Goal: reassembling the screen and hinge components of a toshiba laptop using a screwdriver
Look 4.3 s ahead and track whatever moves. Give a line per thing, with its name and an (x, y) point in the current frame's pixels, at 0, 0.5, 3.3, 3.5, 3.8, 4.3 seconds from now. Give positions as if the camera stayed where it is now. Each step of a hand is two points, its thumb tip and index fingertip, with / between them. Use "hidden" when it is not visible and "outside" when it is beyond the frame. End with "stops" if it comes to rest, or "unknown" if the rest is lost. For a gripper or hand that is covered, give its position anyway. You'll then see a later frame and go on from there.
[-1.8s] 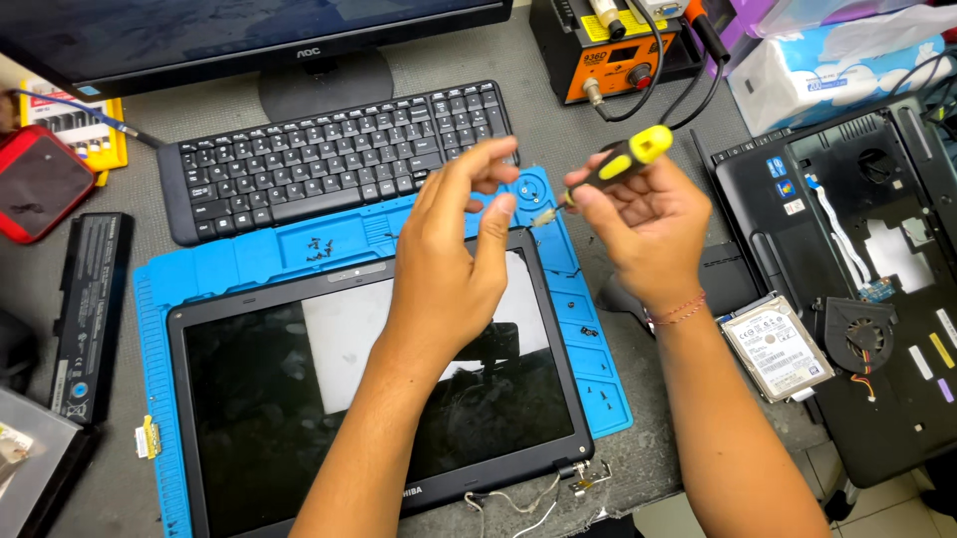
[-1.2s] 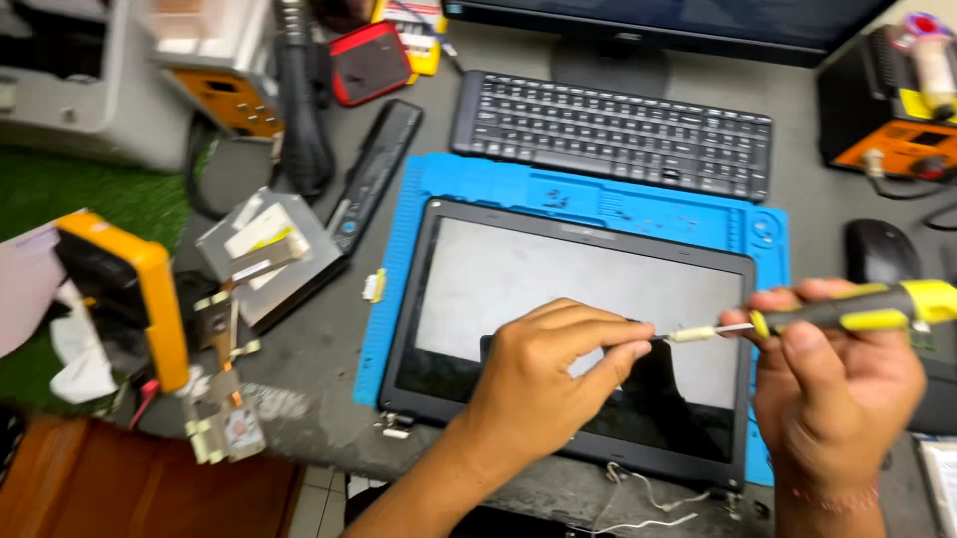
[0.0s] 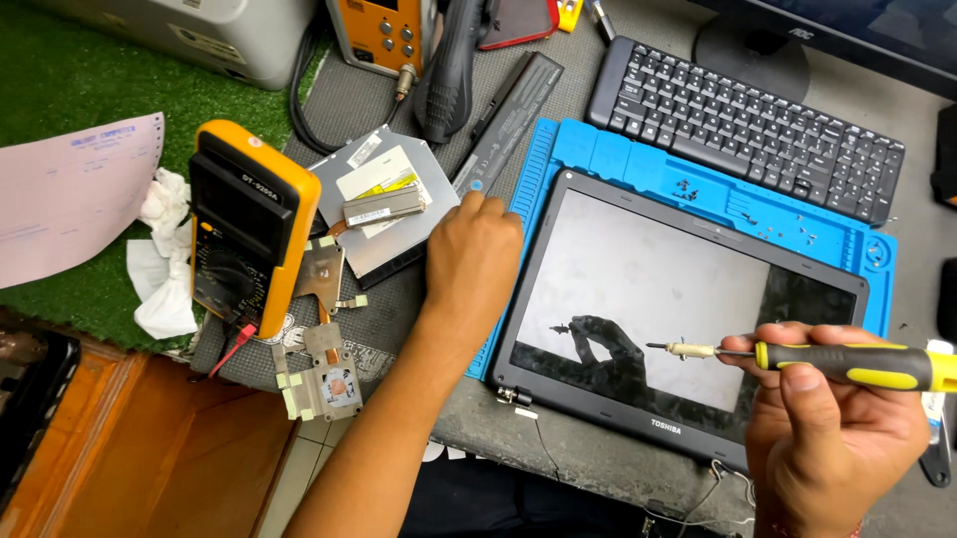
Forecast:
yellow and black screwdriver: (822, 360) (861, 379) outside outside outside (851, 480)
left hand: (486, 237)/(500, 243) (592, 257)/(600, 257) unknown
right hand: (796, 358)/(817, 333) (836, 380)/(866, 352) outside outside outside (835, 476)/(841, 462)

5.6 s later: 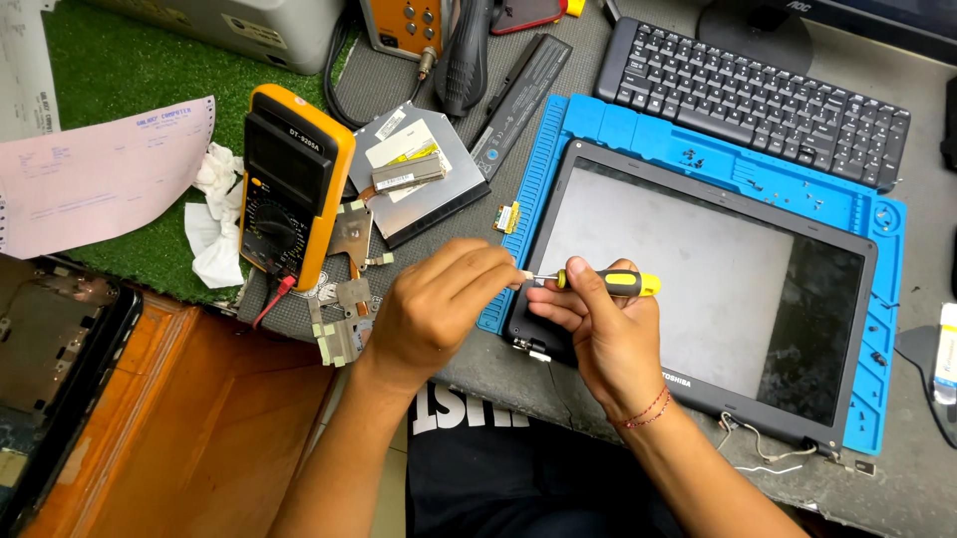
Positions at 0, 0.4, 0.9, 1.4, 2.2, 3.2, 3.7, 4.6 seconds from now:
yellow and black screwdriver: (591, 281) (581, 262) (616, 246) (589, 254) (658, 260) outside outside outside
left hand: (518, 266)/(519, 269) (508, 248)/(516, 260) (488, 257)/(493, 256) (507, 249)/(513, 242) (468, 257)/(476, 256) (749, 212)/(756, 196) (797, 207)/(798, 197) (835, 182)/(800, 193)
right hand: (575, 263)/(581, 286) (562, 244)/(575, 266) (602, 225)/(626, 244) (567, 239)/(597, 249) (647, 238)/(675, 255) outside outside outside

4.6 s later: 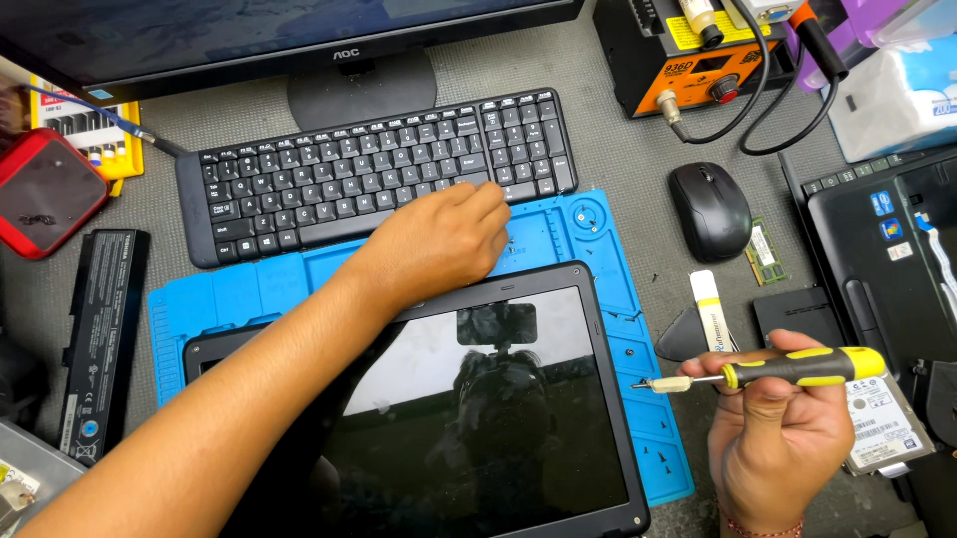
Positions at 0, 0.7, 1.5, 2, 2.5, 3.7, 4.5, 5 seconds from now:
yellow and black screwdriver: (767, 372) (805, 377) (801, 395) (798, 391) (800, 391) hidden outside (752, 495)
left hand: (495, 219)/(472, 246) (650, 228)/(648, 244) (503, 245)/(492, 246) (602, 252)/(584, 253) (621, 245)/(612, 252) outside outside outside
right hand: (772, 374)/(777, 336) (819, 383)/(821, 346) (810, 400)/(815, 359) (809, 401)/(809, 357) (809, 404)/(807, 358) unknown

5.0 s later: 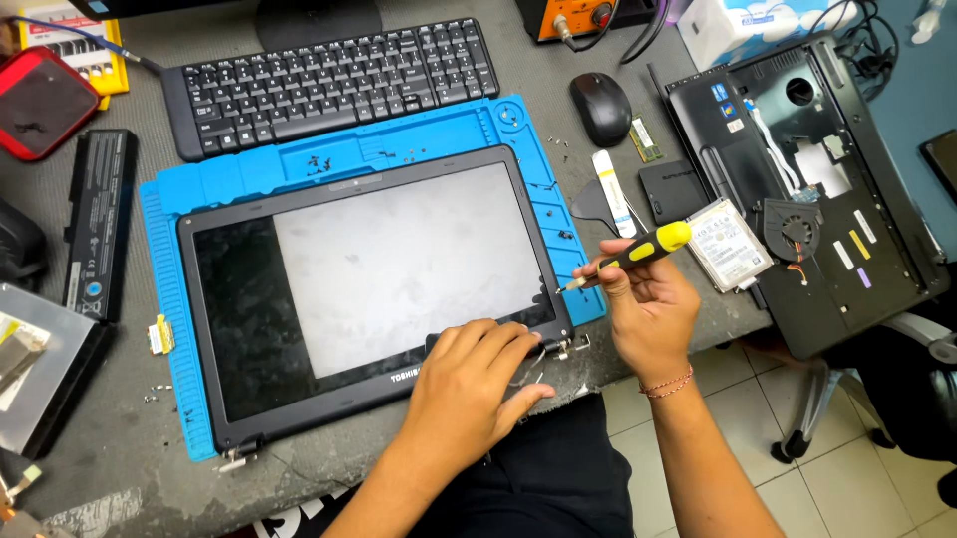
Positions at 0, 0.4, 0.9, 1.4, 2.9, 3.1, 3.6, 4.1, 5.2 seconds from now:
yellow and black screwdriver: (628, 259) (546, 98) (544, 94) (534, 96) (530, 88) (535, 83) (526, 81) (620, 106) (569, 344)
left hand: (556, 392)/(532, 341) (559, 281)/(503, 210) (526, 215)/(494, 175) (575, 83)/(557, 41) (568, 88)/outside (529, 61)/(536, 9) (510, 62)/(554, 15) (525, 64)/(544, 4) (473, 341)/(474, 329)
right hand: (604, 265)/(603, 250) (521, 113)/(526, 103) (515, 109)/(522, 100) (534, 130)/(538, 123) (529, 114)/(545, 113) (519, 122)/(518, 103) (507, 116)/(527, 93) (599, 115)/(625, 98) (585, 346)/(590, 335)

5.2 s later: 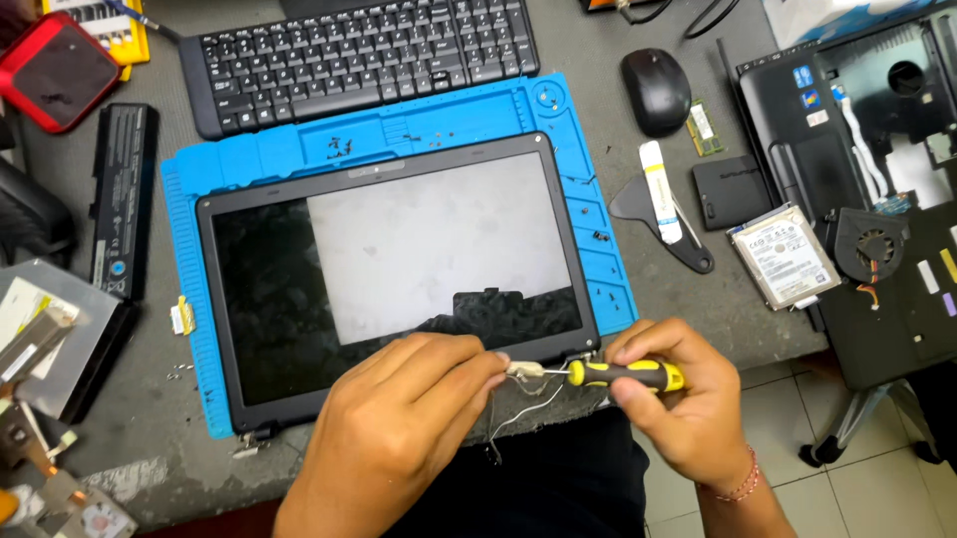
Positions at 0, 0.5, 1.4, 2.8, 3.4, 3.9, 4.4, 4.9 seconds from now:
yellow and black screwdriver: (601, 374) (545, 510) (680, 324) hidden (659, 364) (660, 354) (661, 346) (672, 344)
left hand: (495, 379)/(497, 364) (441, 515)/(440, 530) (581, 404)/(564, 360) (611, 345)/(644, 365) (739, 393)/(635, 356) (719, 340)/(652, 355) (570, 353)/(590, 343) (594, 338)/(589, 342)
right hand: (619, 379)/(625, 365) (550, 523)/(565, 509) (687, 342)/(677, 306) (638, 348)/(642, 299) (643, 354)/(645, 344) (649, 355)/(665, 379) (672, 349)/(687, 326) (679, 341)/(705, 333)

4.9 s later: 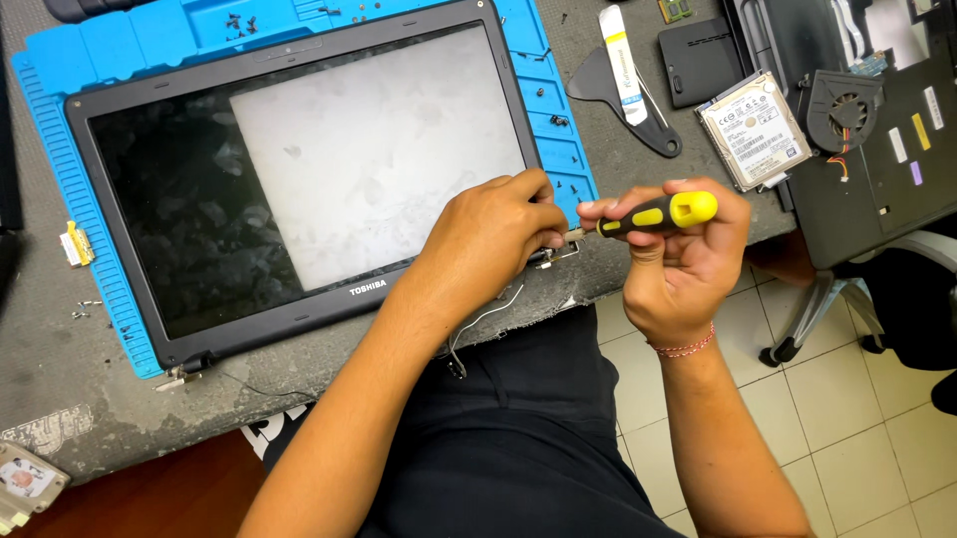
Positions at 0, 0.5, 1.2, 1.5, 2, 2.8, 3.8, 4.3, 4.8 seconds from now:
yellow and black screwdriver: (639, 220) (643, 196) (344, 236) (399, 186) (637, 201) (682, 215) (691, 236) (694, 235) (685, 188)
left hand: (557, 234)/(552, 239) (504, 229)/(507, 213) (80, 384)/(73, 379) (82, 367)/(65, 356) (470, 272)/(444, 229) (539, 200)/(537, 205) (553, 228)/(540, 209) (559, 236)/(544, 210) (568, 248)/(534, 181)
right hand: (646, 217)/(673, 199) (646, 200)/(694, 175) (355, 239)/(355, 209) (414, 184)/(411, 157) (655, 191)/(683, 165) (706, 210)/(723, 198) (715, 230)/(739, 218) (717, 237)/(745, 217) (681, 198)/(729, 176)

